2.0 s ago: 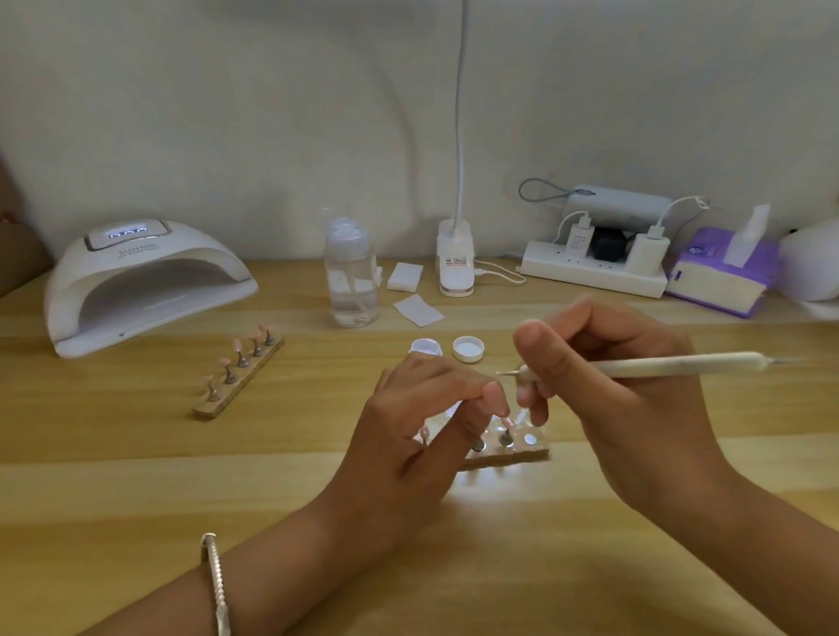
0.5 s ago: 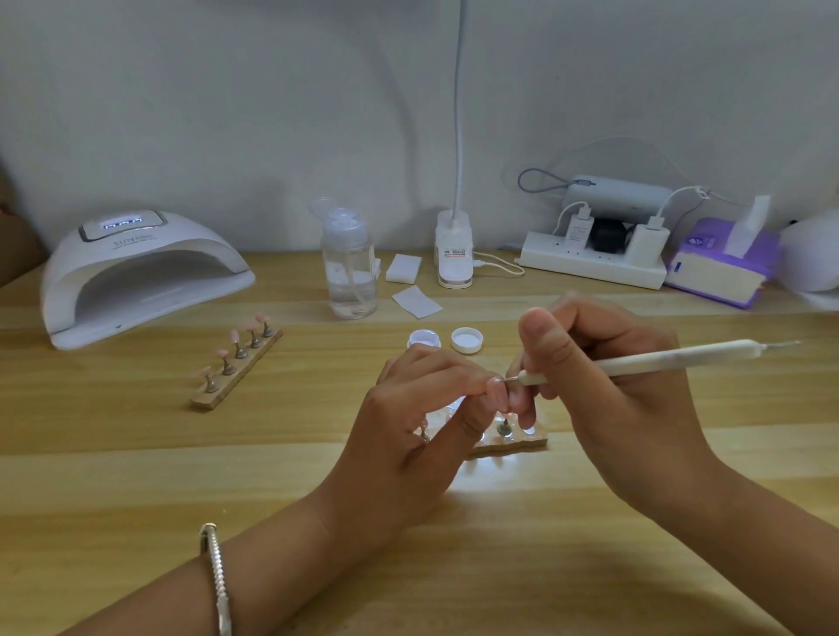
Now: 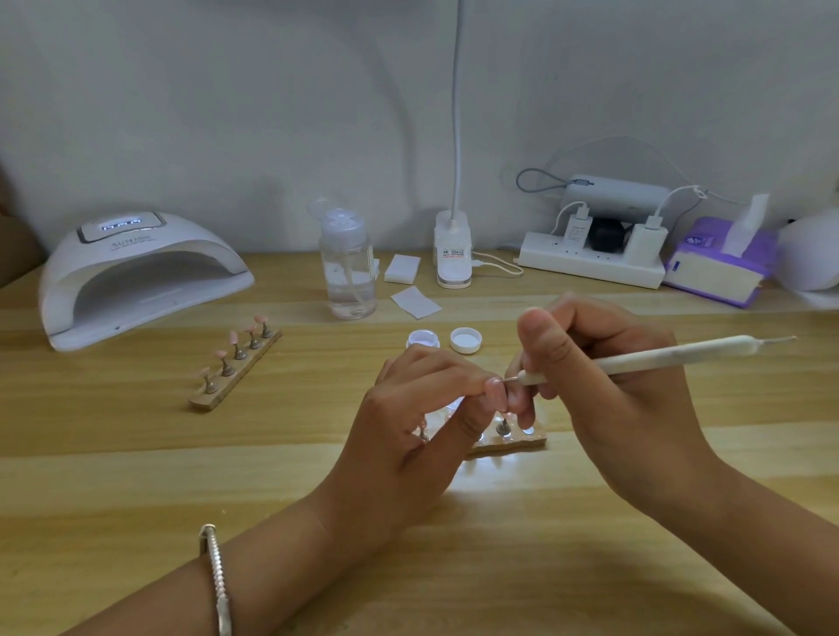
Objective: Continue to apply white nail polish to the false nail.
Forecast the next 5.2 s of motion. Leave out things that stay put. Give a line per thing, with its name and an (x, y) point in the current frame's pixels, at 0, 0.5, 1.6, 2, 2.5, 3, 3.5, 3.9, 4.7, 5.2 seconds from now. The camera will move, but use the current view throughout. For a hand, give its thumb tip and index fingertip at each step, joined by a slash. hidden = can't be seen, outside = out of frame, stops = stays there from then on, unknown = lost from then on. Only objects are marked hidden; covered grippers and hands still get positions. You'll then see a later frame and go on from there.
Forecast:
white dotting tool: (649, 359) (648, 359) (646, 355) (640, 321) (537, 373) (537, 373) (543, 372) (541, 369) (645, 360) (644, 359)
pink false nail on a metal stand: (496, 393) (495, 394) (497, 393) (481, 375) (426, 337) (424, 337) (431, 340) (446, 348) (490, 387) (493, 390)
left hand: (489, 382)/(505, 401) (487, 382)/(503, 397) (484, 384)/(504, 401) (476, 370)/(499, 384) (430, 336)/(455, 354) (429, 336)/(454, 356) (434, 342)/(456, 362) (452, 352)/(469, 367) (490, 386)/(503, 392) (491, 387)/(508, 393)
right hand: (524, 313)/(530, 370) (525, 316)/(531, 373) (532, 308)/(538, 371) (553, 288)/(551, 336) (515, 331)/(485, 386) (511, 328)/(486, 380) (517, 324)/(490, 378) (518, 325)/(488, 375) (514, 312)/(522, 367) (515, 315)/(522, 374)

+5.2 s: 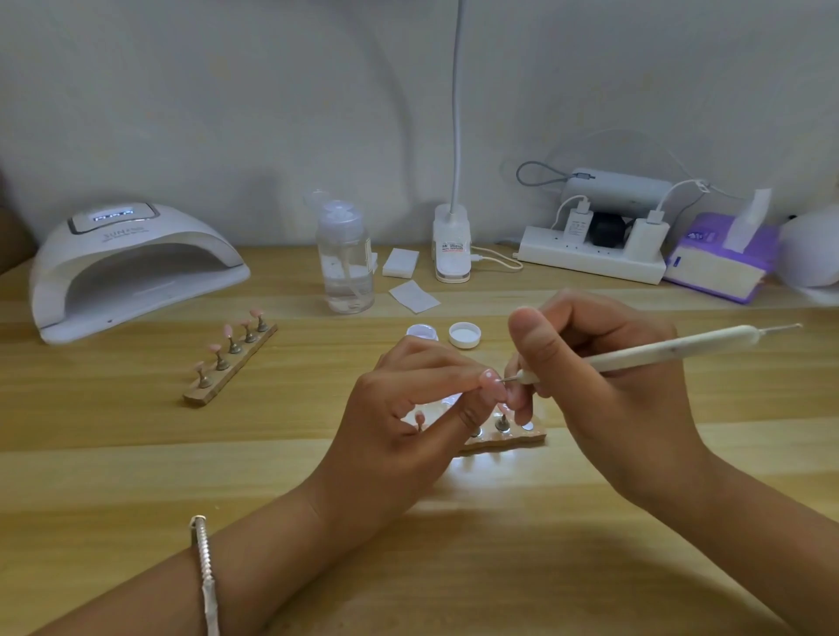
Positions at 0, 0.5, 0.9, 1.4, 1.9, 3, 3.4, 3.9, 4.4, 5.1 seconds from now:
white dotting tool: (649, 353) (645, 353) (644, 351) (641, 352) (646, 345) (541, 365) (542, 367) (542, 368) (542, 366) (590, 339)
pink false nail on a metal stand: (493, 384) (493, 384) (492, 384) (492, 385) (492, 382) (429, 332) (430, 334) (430, 334) (432, 335) (461, 352)
left hand: (490, 382)/(508, 388) (489, 383)/(506, 389) (492, 381)/(506, 389) (492, 383)/(506, 387) (491, 383)/(501, 384) (433, 334)/(460, 341) (435, 334)/(461, 343) (435, 336)/(461, 345) (436, 337)/(462, 345) (463, 356)/(480, 361)
right hand: (517, 307)/(523, 367) (510, 313)/(517, 368) (513, 312)/(516, 367) (505, 311)/(512, 366) (512, 303)/(525, 362) (499, 337)/(493, 374) (505, 335)/(495, 375) (500, 342)/(498, 376) (504, 338)/(498, 377) (541, 295)/(513, 315)

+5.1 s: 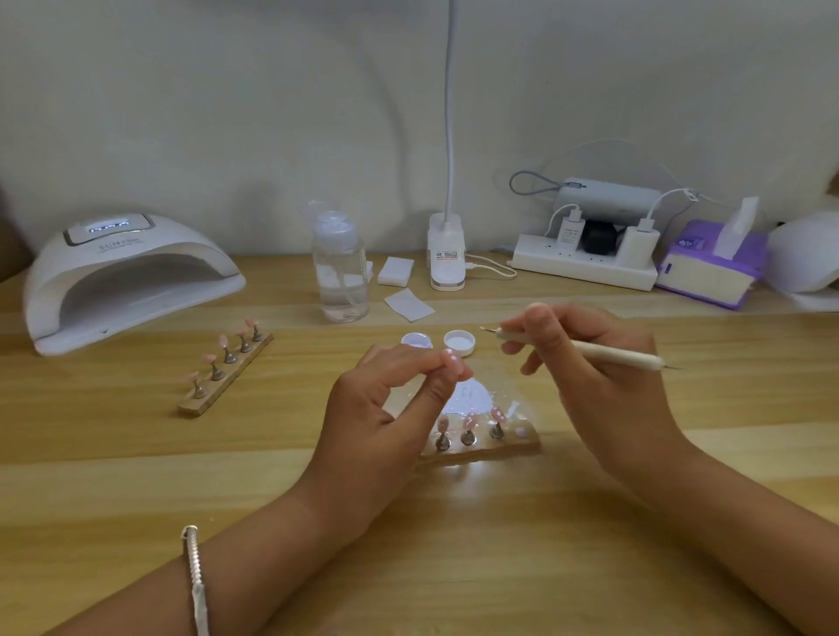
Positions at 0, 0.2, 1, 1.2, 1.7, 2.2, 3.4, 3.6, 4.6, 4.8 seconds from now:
white dotting tool: (579, 349) (638, 369) (634, 378) (633, 378) (632, 377) (631, 376) (629, 369) (635, 358) (644, 331) (633, 349)
pink false nail on a metal stand: (454, 362) (471, 375) (477, 385) (479, 386) (478, 386) (477, 385) (478, 386) (478, 386) (481, 389) (483, 394)
left hand: (455, 366)/(472, 370) (469, 380)/(483, 381) (474, 391)/(488, 396) (474, 391)/(488, 396) (474, 392)/(488, 395) (474, 391)/(490, 388) (474, 391)/(489, 395) (473, 391)/(487, 388) (478, 390)/(486, 385) (480, 396)/(491, 401)
right hand: (531, 305)/(504, 325) (520, 312)/(522, 364) (509, 322)/(514, 375) (509, 321)/(513, 376) (511, 322)/(509, 377) (509, 320)/(512, 374) (514, 322)/(516, 379) (536, 306)/(526, 368) (544, 292)/(543, 366) (509, 321)/(523, 371)

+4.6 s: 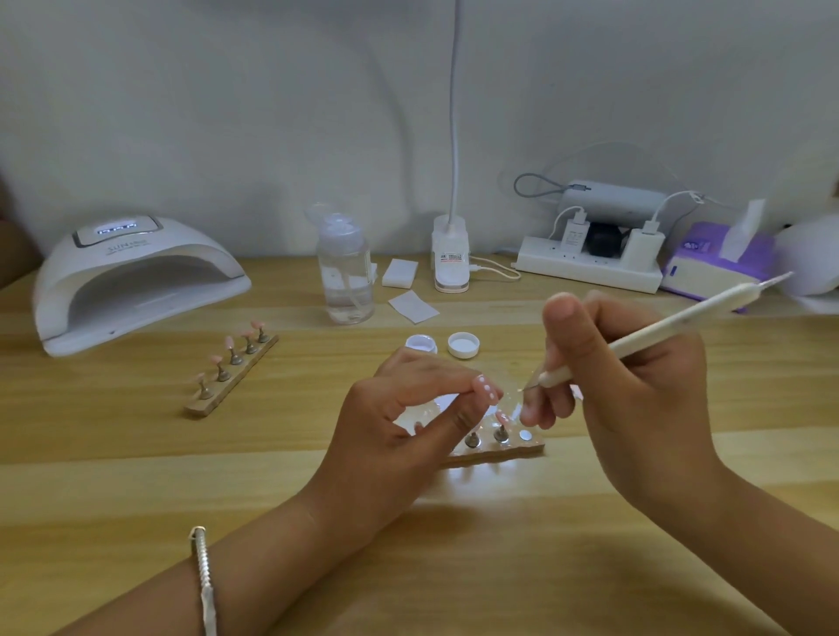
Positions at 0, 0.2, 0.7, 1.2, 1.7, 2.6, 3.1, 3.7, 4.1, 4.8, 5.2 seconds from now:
white dotting tool: (652, 334) (640, 352) (632, 353) (628, 354) (625, 351) (579, 358) (532, 379) (540, 376) (583, 351) (591, 376) (578, 392)
pink false nail on a metal stand: (486, 391) (489, 396) (488, 399) (488, 399) (486, 397) (474, 377) (480, 382) (482, 384) (518, 366) (528, 418) (548, 441)
wooden holder with pink false nails: (475, 450) (475, 450) (475, 450) (475, 450) (475, 450) (475, 450) (475, 450) (475, 450) (475, 450) (476, 448) (492, 474)
left hand: (484, 392)/(491, 387) (485, 398)/(497, 403) (487, 400)/(498, 399) (483, 401)/(495, 397) (484, 398)/(495, 396) (480, 383)/(470, 385) (482, 387)/(440, 397) (481, 389)/(443, 398) (495, 427)/(461, 391) (487, 452)/(462, 429) (499, 480)/(475, 458)
right hand: (551, 295)/(549, 369) (516, 323)/(529, 374) (514, 324)/(525, 378) (508, 330)/(518, 377) (512, 326)/(520, 376) (484, 384)/(496, 325) (461, 416)/(483, 341) (471, 404)/(492, 339) (508, 382)/(532, 328) (534, 393)/(534, 371) (540, 390)/(528, 374)

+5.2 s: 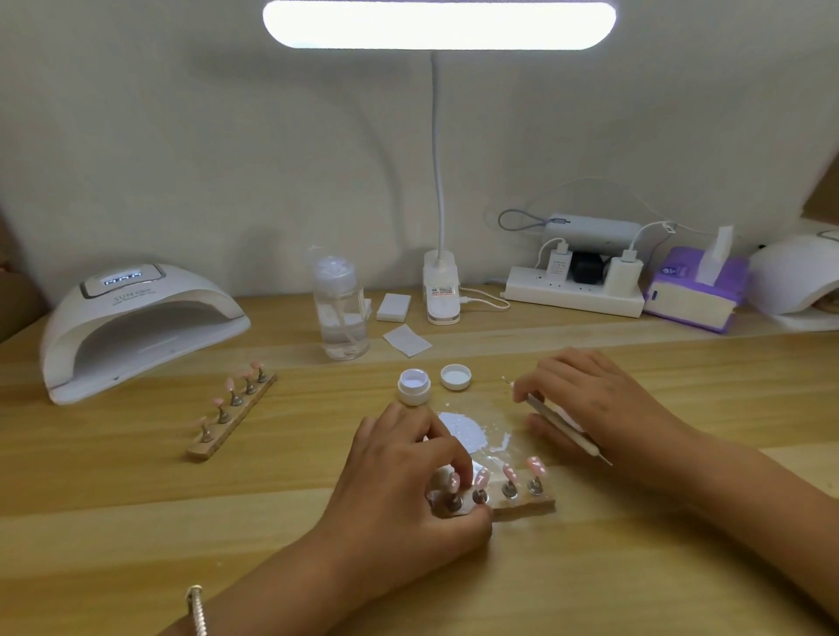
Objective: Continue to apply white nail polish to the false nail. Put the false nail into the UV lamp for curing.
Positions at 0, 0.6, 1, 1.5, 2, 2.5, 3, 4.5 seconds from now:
white dotting tool: (561, 422) (540, 447) (531, 454) (540, 462) (540, 462) (540, 462) hidden hidden
pink false nail on a metal stand: (536, 471) (552, 495) (552, 496) (552, 496) (553, 500) (666, 359) (781, 329) (786, 328)
wooden holder with pink false nails: (484, 506) (497, 524) (497, 524) (498, 524) (495, 533) (623, 387) (758, 347) (753, 346)
left hand: (491, 512)/(468, 490) (498, 532)/(480, 502) (499, 532)/(480, 503) (502, 534)/(481, 503) (458, 550)/(450, 527) (604, 412)/(571, 406) (747, 355)/(715, 356) (742, 352)/(725, 348)
right hand: (529, 420)/(517, 404) (533, 430)/(511, 422) (537, 432)/(512, 425) (543, 424)/(523, 416) (548, 414)/(533, 404) (767, 374)/(785, 391) (820, 300)/outside outside

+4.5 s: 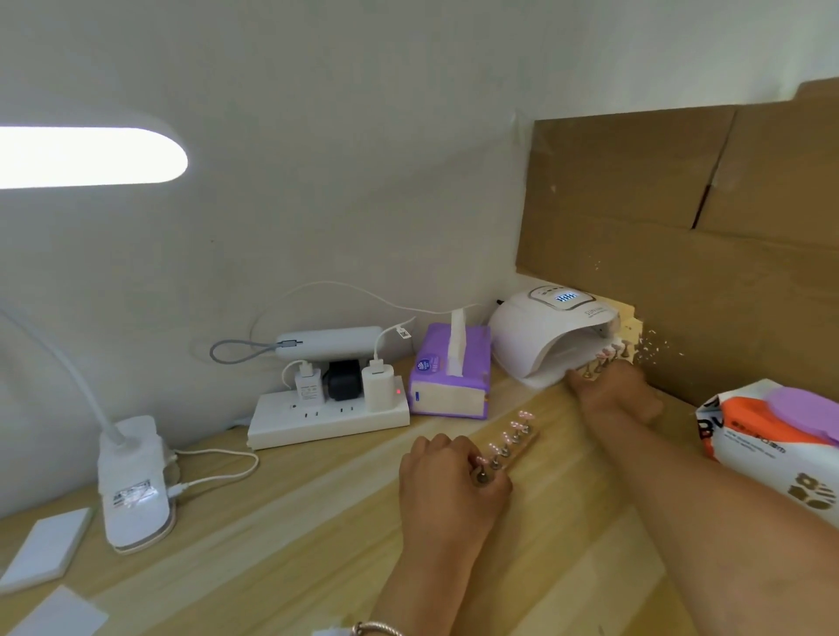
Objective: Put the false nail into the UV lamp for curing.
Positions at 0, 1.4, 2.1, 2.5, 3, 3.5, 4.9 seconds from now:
wooden holder with pink false nails: (505, 455) (540, 445) (557, 384) (564, 357) (564, 357) (564, 357) hidden
left hand: (499, 458)/(486, 451) (458, 454)/(443, 425) (462, 452)/(447, 430) stops
right hand: (571, 368)/(606, 382) (568, 461)/(573, 444) (571, 363)/(584, 355) (588, 314)/(582, 292) (568, 311)/(551, 285) (563, 355)/(591, 355) unknown

